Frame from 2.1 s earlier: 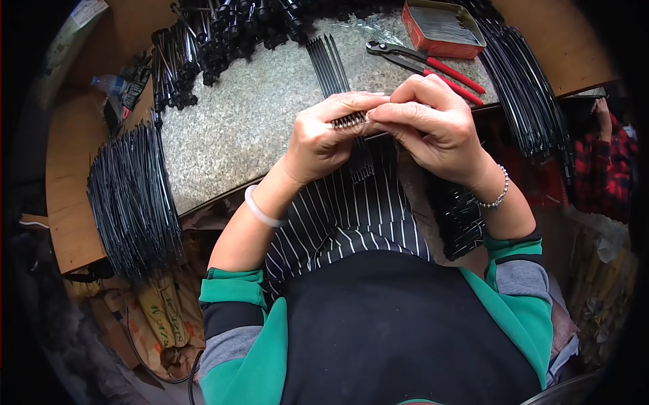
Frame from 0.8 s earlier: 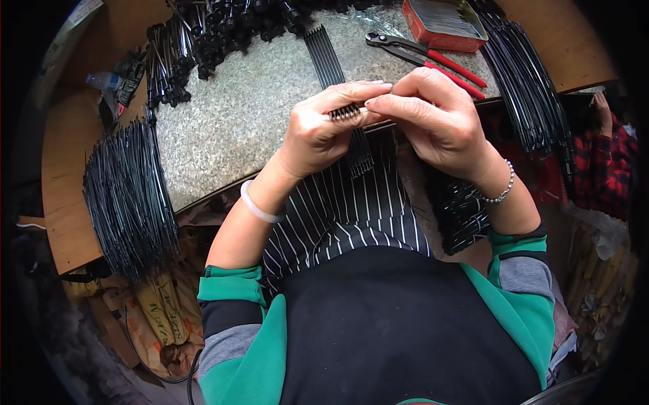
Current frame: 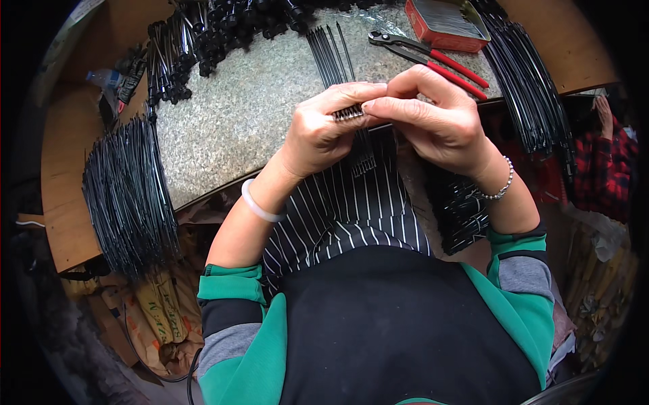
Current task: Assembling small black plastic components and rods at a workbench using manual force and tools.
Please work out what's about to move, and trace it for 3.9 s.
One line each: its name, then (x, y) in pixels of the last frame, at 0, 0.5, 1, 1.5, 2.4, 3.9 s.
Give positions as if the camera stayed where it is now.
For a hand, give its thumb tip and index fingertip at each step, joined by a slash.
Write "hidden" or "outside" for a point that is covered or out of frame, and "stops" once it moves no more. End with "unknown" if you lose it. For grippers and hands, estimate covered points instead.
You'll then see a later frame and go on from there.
bundle of black umbrella ribs: (345, 101) (343, 100) (346, 113) (338, 144) hidden (282, 268)
thin silver binding wire: (360, 112) (349, 118) (385, 171) (392, 214) hidden (240, 329)
thin silver binding wire: hidden hidden hidden hidden (367, 118) (363, 157)
left hand: (365, 121)/(386, 116) (369, 130)/(382, 114) (367, 171)/(375, 108) (358, 173)/(383, 146) unknown
right hand: (390, 119)/(371, 105) (372, 127)/(351, 108) (431, 30)/(432, 27) outside (393, 133)/(380, 119) (384, 186)/(374, 133)

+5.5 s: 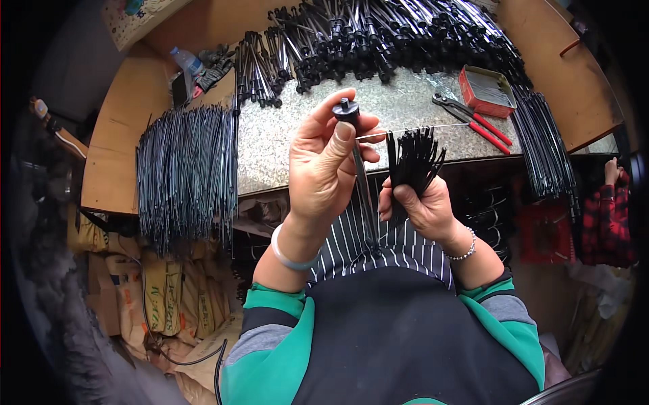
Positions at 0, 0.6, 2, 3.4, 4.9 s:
bundle of black umbrella ribs: (411, 174) (398, 162) (394, 166) (395, 162) (398, 172)
metal umbrella shaft with black fittings: (360, 172) (372, 175) (388, 174) (391, 170) (399, 176)
thin silver binding wire: (375, 135) (417, 109) (410, 114) (421, 120) (409, 121)
left hand: (339, 129)/(344, 90) (352, 129)/(351, 96) (356, 127)/(385, 109) (380, 123)/(389, 107) (369, 129)/(394, 111)
right hand: (397, 193)/(383, 187) (394, 179)/(375, 183) (383, 176)/(375, 160) (389, 163)/(388, 149) (406, 163)/(404, 159)

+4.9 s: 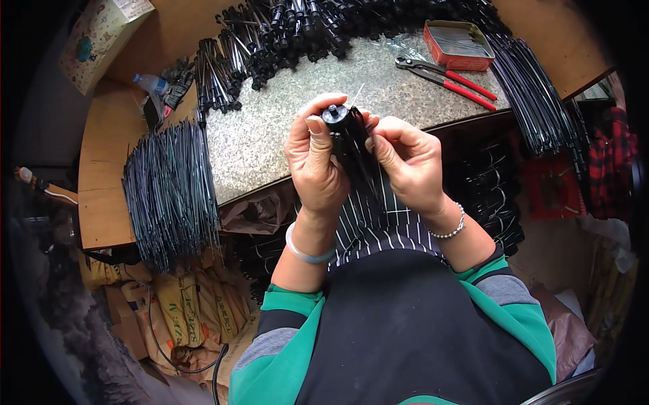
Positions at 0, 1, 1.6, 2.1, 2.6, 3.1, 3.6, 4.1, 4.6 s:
bundle of black umbrella ribs: (355, 157) (348, 193) (305, 172) (310, 161) (308, 165) (311, 178) (307, 177) (308, 176) (319, 177)
red-handled pincers: (444, 78) (444, 78) (448, 78) (414, 155) (410, 158) (412, 192) (406, 171) (408, 191) (410, 162)
metal umbrella shaft with black fittings: (357, 162) (348, 186) (308, 169) (313, 160) (311, 165) (314, 175) (311, 175) (312, 174) (321, 175)
thin silver binding wire: (357, 96) (363, 179) (320, 153) (321, 137) (320, 142) (328, 161) (324, 158) (324, 159) (331, 158)
left hand: (306, 119)/(336, 90) (383, 170)/(366, 135) (331, 137)/(333, 123) (330, 130)/(328, 119) (332, 134)/(328, 120) (338, 146)/(343, 136) (347, 151)/(342, 128) (348, 153)/(347, 132) (353, 148)/(348, 128)
right hand: (365, 144)/(363, 140) (372, 183)/(377, 170) (455, 92)/(462, 89) (439, 203)/(446, 177) (436, 201)/(437, 178) (446, 245)/(431, 202) (445, 200)/(432, 171) (436, 246)/(409, 195) (437, 186)/(411, 147)

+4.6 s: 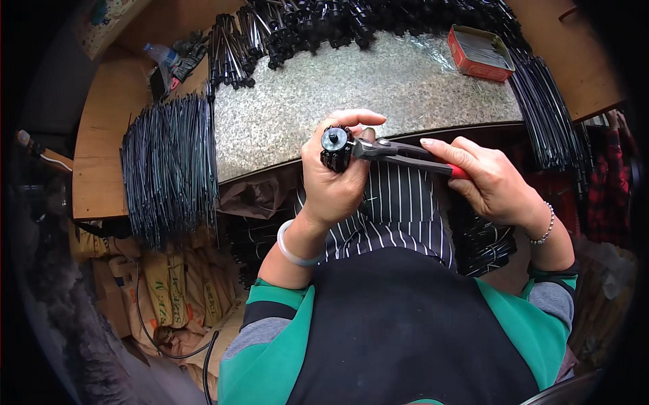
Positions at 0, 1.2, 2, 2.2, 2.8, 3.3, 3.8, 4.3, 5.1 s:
bundle of black umbrella ribs: (337, 161) (405, 61) (326, 52) (327, 51) (331, 65) (343, 62) (355, 64) (346, 73) (347, 76)
red-handled pincers: (426, 159) (454, 87) stops
metal umbrella shaft with black fittings: (340, 159) (444, 18) outside outside (307, 6) (303, 11) (309, 11) (313, 21) (318, 18)
thin silver binding wire: hidden (469, 66) outside outside outside (353, 6) (362, 9) (346, 25) (356, 38)
left hand: (377, 136)/(372, 115) (385, 104)/(372, 83) (328, 12)/outside (328, 3)/outside (328, 23)/outside (314, 30)/outside (330, 32)/outside (346, 48)/(294, 13) (349, 42)/(295, 6)
right hand: (451, 186)/(431, 143) (375, 63)/(360, 39) (340, 53)/(337, 7) (334, 43)/outside (342, 50)/(349, 31) (359, 56)/(364, 49) (365, 68)/(368, 52) (360, 79)/(364, 47) (362, 75)/(362, 40)

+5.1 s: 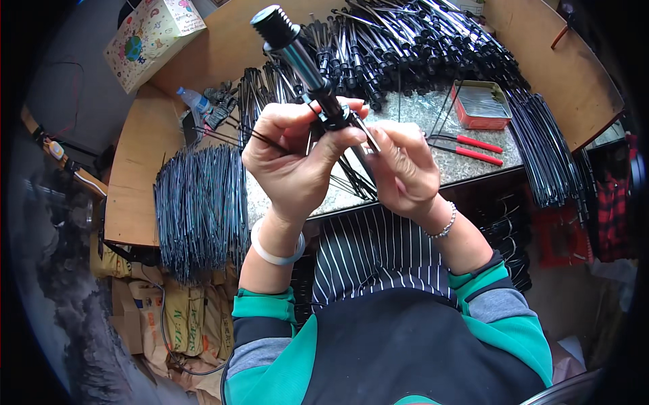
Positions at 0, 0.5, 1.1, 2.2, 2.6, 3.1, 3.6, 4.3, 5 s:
bundle of black umbrella ribs: (357, 162) (355, 159) (377, 137) (390, 155) (389, 157) (373, 141) (370, 193) (383, 238) (348, 209)
red-handled pincers: (455, 144) (455, 144) (455, 144) (455, 144) (455, 144) (455, 144) (455, 144) (455, 144) (446, 173)
metal umbrella shaft with black fittings: (335, 113) (337, 101) (374, 75) (375, 90) (373, 89) (364, 100) (345, 148) (386, 229) (340, 184)
thin silver binding wire: (363, 130) (362, 122) (384, 99) (404, 93) (400, 93) (391, 97) (373, 167) (364, 184) (360, 193)
left hand: (357, 138)/(317, 113) (362, 123)/(322, 98) (369, 146)/(291, 79) (383, 117)/(373, 59) (382, 117)/(369, 58) (394, 119)/(364, 65) (391, 173)/(363, 119) (405, 224)/(397, 197) (366, 188)/(373, 171)
right hand: (370, 152)/(368, 131) (362, 150)/(367, 117) (379, 144)/(387, 106) (389, 154)/(393, 138) (384, 153)/(388, 140) (383, 153)/(395, 139) (376, 224)/(377, 183) (401, 225)/(403, 250) (459, 202)/(465, 191)

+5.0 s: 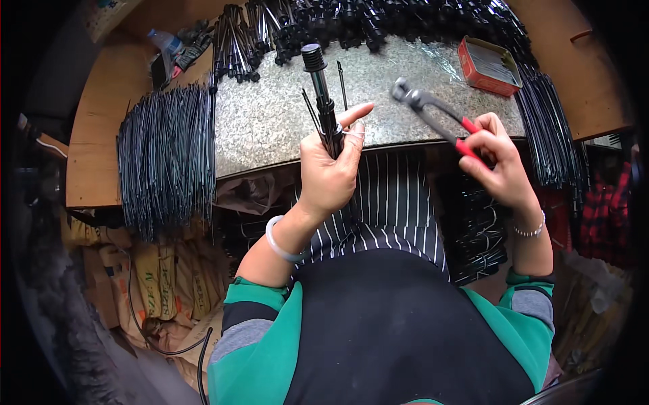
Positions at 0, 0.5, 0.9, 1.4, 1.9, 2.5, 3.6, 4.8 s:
bundle of black umbrella ribs: (336, 152) (336, 152) (328, 163) (326, 166) (326, 162) (335, 166) (535, 121) hidden
red-handled pincers: (451, 127) (431, 153) (407, 201) (416, 183) (406, 188) (417, 182) (454, 97) (454, 97)
metal umbrella shaft with black fittings: (329, 122) (328, 122) (315, 133) (315, 135) (314, 133) (337, 135) (529, 102) hidden
thin silver binding wire: (352, 134) (346, 128) (333, 142) (336, 151) (334, 145) (348, 152) hidden hidden
left hand: (360, 128)/(370, 110) (359, 126)/(363, 109) (357, 137)/(365, 113) (365, 149)/(366, 120) (355, 141)/(366, 120) (358, 153)/(375, 126) (411, 246)/(427, 227) (200, 112)/(190, 113)
right hand: (463, 160)/(471, 149) (455, 178)/(467, 163) (435, 279)/(422, 235) (433, 207)/(428, 179) (428, 217)/(405, 170) (437, 202)/(449, 207) (531, 113)/(536, 91) (479, 109)/(481, 91)

